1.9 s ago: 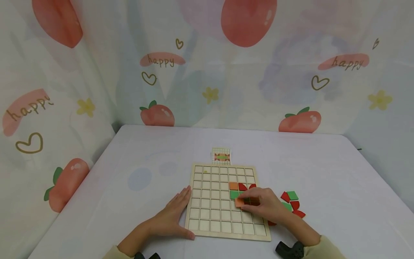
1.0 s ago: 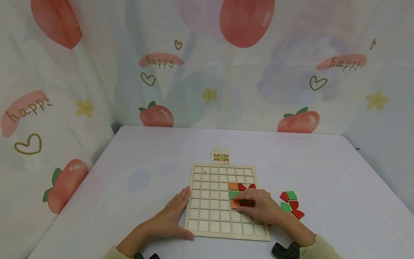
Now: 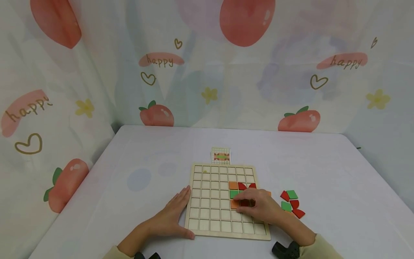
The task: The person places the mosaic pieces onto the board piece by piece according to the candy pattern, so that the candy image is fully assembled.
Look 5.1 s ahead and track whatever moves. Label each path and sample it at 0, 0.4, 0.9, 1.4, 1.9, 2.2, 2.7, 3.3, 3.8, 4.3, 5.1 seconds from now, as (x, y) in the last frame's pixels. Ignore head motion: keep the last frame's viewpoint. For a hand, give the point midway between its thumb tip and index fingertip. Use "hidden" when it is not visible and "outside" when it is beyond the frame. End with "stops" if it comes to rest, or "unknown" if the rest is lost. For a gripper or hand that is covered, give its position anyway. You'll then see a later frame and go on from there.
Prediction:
orange square tile: (268, 194) (268, 194) (268, 194) (268, 194) (267, 195) (267, 195) (263, 191) (250, 186) (244, 184) (235, 182) (227, 182)
right hand: (242, 204) (253, 199) (265, 196) (272, 194) (273, 194) (274, 194) (269, 190) (256, 186) (251, 183) (242, 182) (232, 182)

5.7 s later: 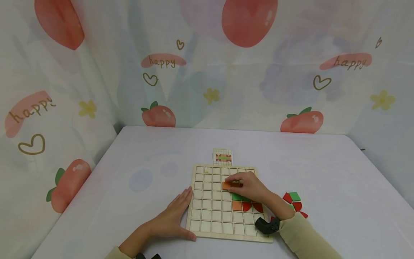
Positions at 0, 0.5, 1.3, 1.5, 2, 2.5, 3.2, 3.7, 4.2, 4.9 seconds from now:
right hand: (233, 185) (232, 186) (239, 185) (247, 186) (265, 187) (278, 187) (294, 191) (299, 193) stops

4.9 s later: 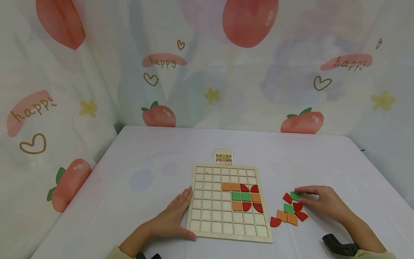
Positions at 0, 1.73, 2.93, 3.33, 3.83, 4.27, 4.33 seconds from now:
green square tile: (295, 196) (264, 188) (238, 190) (232, 193) (228, 195) stops
right hand: (301, 195) (271, 187) (245, 189) (239, 192) (235, 194) stops

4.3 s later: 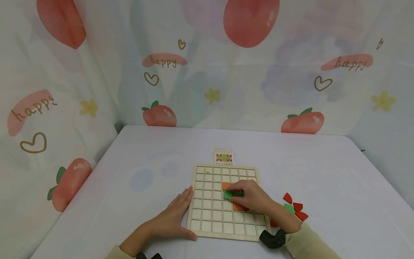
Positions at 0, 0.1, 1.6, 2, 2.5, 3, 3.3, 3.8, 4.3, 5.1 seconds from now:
right hand: (234, 195) (234, 195) (233, 194) (240, 194) (250, 195) (262, 197) (269, 200) (279, 205) (283, 211) (286, 214)

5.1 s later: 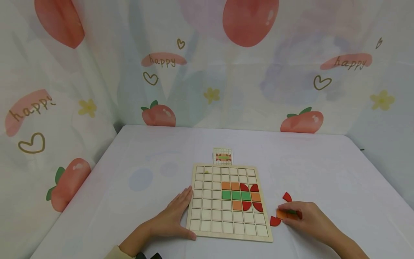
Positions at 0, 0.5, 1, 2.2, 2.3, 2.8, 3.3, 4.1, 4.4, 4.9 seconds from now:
orange square tile: (281, 214) (282, 214) (272, 206) (247, 201) (244, 201) (236, 201) (230, 204) stops
right hand: (286, 214) (286, 213) (277, 207) (253, 202) (250, 201) (242, 202) (235, 204) stops

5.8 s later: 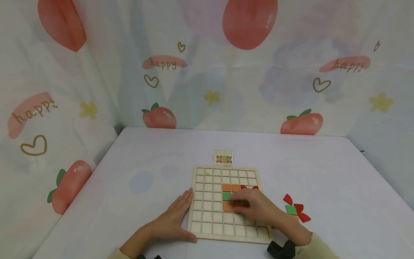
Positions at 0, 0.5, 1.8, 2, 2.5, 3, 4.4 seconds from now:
red quarter-circle tile: (288, 199) (288, 199) (287, 198) (287, 198) (285, 194) (285, 194) (263, 187)
right hand: (238, 204) (255, 200) (292, 196) (292, 196) (288, 193) (288, 194) (269, 186)

